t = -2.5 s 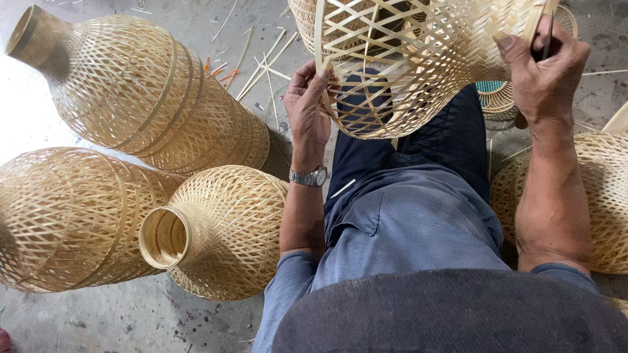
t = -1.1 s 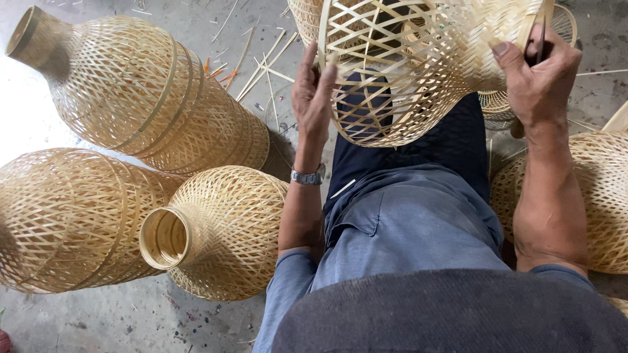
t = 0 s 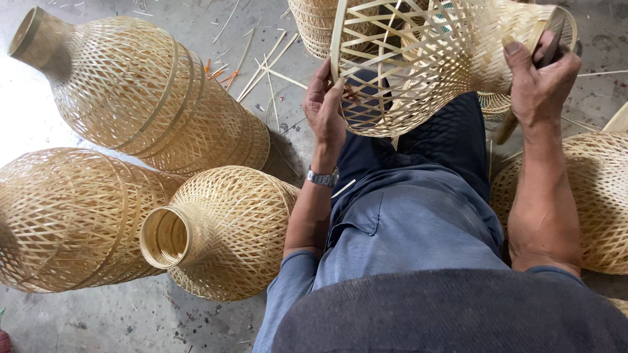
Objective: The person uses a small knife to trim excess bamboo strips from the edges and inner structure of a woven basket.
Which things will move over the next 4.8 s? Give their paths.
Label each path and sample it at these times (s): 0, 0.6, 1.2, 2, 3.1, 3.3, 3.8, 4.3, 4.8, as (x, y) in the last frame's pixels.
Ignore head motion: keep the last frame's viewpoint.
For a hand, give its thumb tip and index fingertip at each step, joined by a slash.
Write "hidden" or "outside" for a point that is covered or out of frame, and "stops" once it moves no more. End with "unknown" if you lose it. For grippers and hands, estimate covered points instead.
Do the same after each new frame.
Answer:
woven bamboo basket: (442, 54) (446, 53) (448, 54) (460, 79) (459, 78) (457, 77) (449, 75) stops
small knife with wooden handle: (540, 64) (451, 70) (464, 58) (474, 93) (470, 96) (471, 96) (504, 115) (485, 128) (488, 91)
left hand: (337, 83)/(329, 56) (360, 71)/(351, 47) (358, 76)/(351, 45) (377, 64)/(380, 36) (364, 59)/(369, 37) (367, 54)/(375, 47) (358, 49)/(368, 53) (354, 47)/(362, 52) (355, 48)/(362, 45)
right hand: (514, 52)/(519, 72) (400, 62)/(403, 49) (420, 53)/(412, 45) (431, 68)/(442, 64) (436, 76)/(443, 63) (434, 77)/(443, 67) (446, 80)/(457, 69) (420, 126)/(424, 78) (424, 68)/(433, 38)

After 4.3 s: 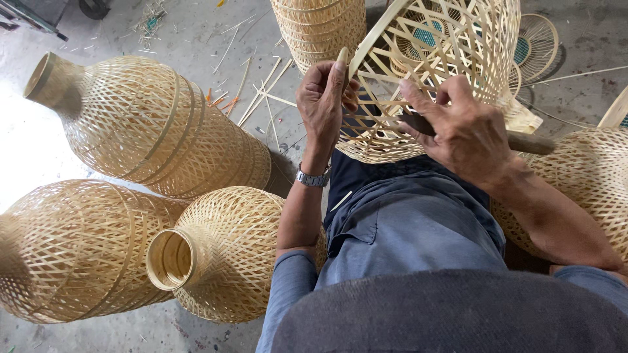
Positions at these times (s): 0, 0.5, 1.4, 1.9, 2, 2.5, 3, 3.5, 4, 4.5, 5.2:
small knife with wooden handle: (466, 131) (464, 97) (451, 91) (466, 59) (474, 43) (446, 114) (453, 118) (456, 118) (455, 114) (463, 121) (450, 113)
left hand: (338, 65)/(346, 69) (338, 66)/(345, 63) (341, 67)/(347, 64) (334, 64)/(349, 65) (333, 65)/(349, 61) (346, 88)/(354, 60) (345, 83)/(355, 68) (362, 101)/(360, 69) (360, 94)/(362, 79) (352, 91)/(355, 75) (363, 98)/(362, 78)
right hand: (406, 133)/(404, 89) (404, 80)/(409, 53) (400, 73)/(404, 53) (418, 60)/(428, 40) (440, 38)/(447, 21) (394, 104)/(401, 80) (401, 119)/(409, 100) (409, 111)/(414, 95) (422, 100)/(425, 94) (405, 104)/(399, 85) (408, 106)/(414, 87)

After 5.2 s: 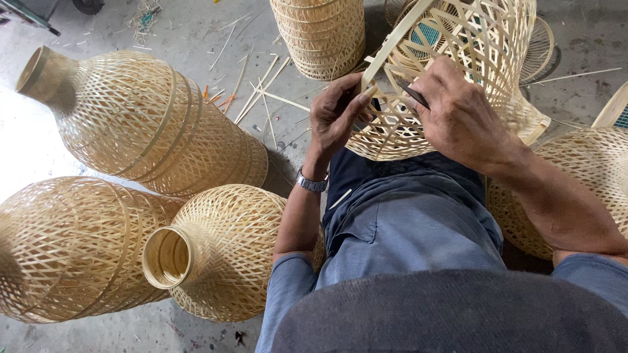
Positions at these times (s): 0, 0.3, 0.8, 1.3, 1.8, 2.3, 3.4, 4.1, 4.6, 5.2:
woven bamboo basket: (444, 78) (448, 77) (449, 78) (451, 77) (446, 82) (439, 84) (424, 69) (427, 61) stops
small knife with wooden handle: (451, 113) (450, 112) (451, 115) (453, 113) (473, 103) (494, 149) (461, 83) outside outside outside
left hand: (365, 97)/(365, 77) (368, 107)/(363, 77) (367, 104)/(363, 76) (370, 104)/(366, 81) (362, 79)/(366, 62) (350, 37)/(361, 24) outside outside outside (391, 1)/outside
right hand: (410, 106)/(416, 87) (418, 104)/(418, 87) (417, 104)/(422, 89) (417, 101)/(425, 91) (431, 95)/(435, 85) (496, 123)/(471, 123) (408, 92)/(414, 34) (481, 5)/outside outside outside

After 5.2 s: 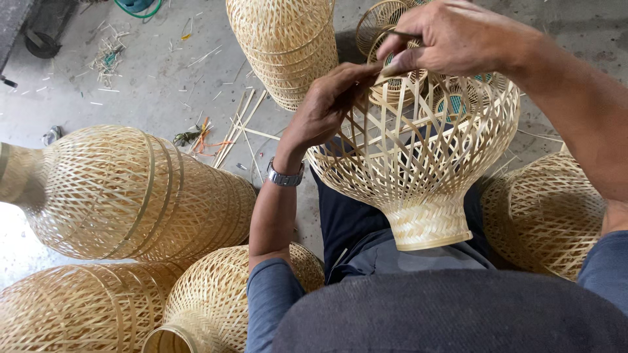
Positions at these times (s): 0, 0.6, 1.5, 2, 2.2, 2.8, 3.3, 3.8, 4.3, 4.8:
woven bamboo basket: (414, 152) (411, 155) (410, 155) (410, 153) (411, 153) (408, 144) (406, 112) (410, 68) (426, 71) (417, 88)
small knife with wooden handle: (424, 38) (460, 102) (459, 102) (494, 74) (501, 58) (477, 142) (513, 121) (516, 123) (535, 89) (525, 93)
left hand: (367, 93)/(379, 70) (368, 100)/(388, 60) (370, 96)/(388, 61) (366, 91)/(383, 63) (363, 90)/(381, 65) (354, 79)/(369, 57) (325, 76)/(334, 51) (306, 100)/(295, 75) (324, 100)/(338, 80) (338, 114)/(351, 90)
right hand: (393, 74)/(392, 66) (421, 121)/(425, 100) (416, 119)/(406, 89) (443, 86)/(442, 57) (461, 59)/(462, 33) (422, 139)/(421, 109) (460, 117)/(480, 80) (490, 128)/(489, 117) (497, 86)/(524, 108) (484, 91)/(492, 87)

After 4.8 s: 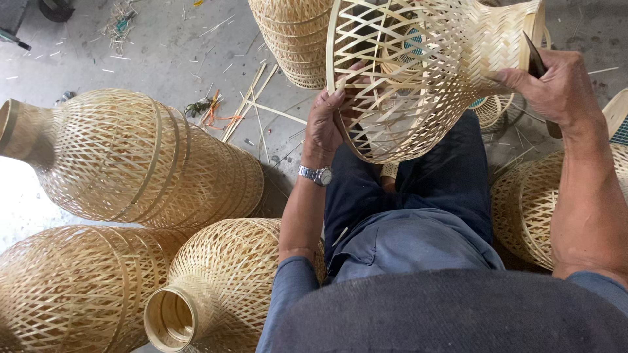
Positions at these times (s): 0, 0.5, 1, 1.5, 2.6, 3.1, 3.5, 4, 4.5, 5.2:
woven bamboo basket: (427, 69) (427, 72) (408, 116) (392, 128) (393, 142) (393, 139) (389, 135) (388, 138) (385, 137) (388, 109)
small knife with wooden handle: (542, 78) (539, 73) (542, 113) (479, 193) (410, 179) (407, 179) (414, 188) (415, 190) (422, 179) (544, 73)
left hand: (343, 91)/(358, 68) (351, 99)/(358, 83) (340, 104)/(362, 97) (334, 132)/(354, 116) (341, 155)/(354, 142) (342, 152)/(354, 139) (335, 151)/(349, 136) (339, 154)/(349, 138) (339, 154)/(345, 136) (318, 151)/(322, 132)
right hand: (497, 74)/(507, 71) (501, 75)/(518, 81) (491, 96)/(503, 85) (474, 175)/(469, 152) (398, 192)/(396, 158) (401, 189)/(401, 156) (407, 201)/(405, 170) (405, 198)/(398, 174) (414, 187)/(419, 158) (490, 85)/(522, 86)

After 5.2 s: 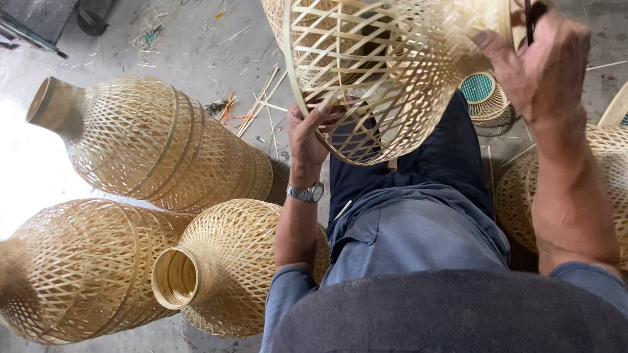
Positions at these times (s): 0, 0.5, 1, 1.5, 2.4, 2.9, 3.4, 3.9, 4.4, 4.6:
woven bamboo basket: (388, 69) (395, 62) (405, 62) (406, 76) (393, 90) (394, 92) (396, 91) (394, 69) (408, 62) (410, 61)
small knife with wooden handle: (530, 27) (512, 11) (528, 6) (527, 36) (407, 128) (409, 133) (401, 120) (535, 48) stops
left hand: (323, 109)/(327, 93) (334, 84)/(291, 58) (315, 86)/(316, 59) (331, 102)/(334, 93) (341, 108)/(345, 79) (342, 110)/(347, 83) (346, 112)/(352, 86) (335, 110)/(340, 72) (325, 85)/(332, 79) (331, 82)/(335, 70)
right hand: (481, 43)/(511, 44) (489, 24)/(505, 19) (497, 15)/(516, 20) (488, 26)/(511, 30) (400, 141)/(392, 106) (404, 141)/(401, 101) (409, 129)/(396, 89) (508, 34)/(513, 36) (498, 26)/(504, 25) (510, 31)/(511, 36)

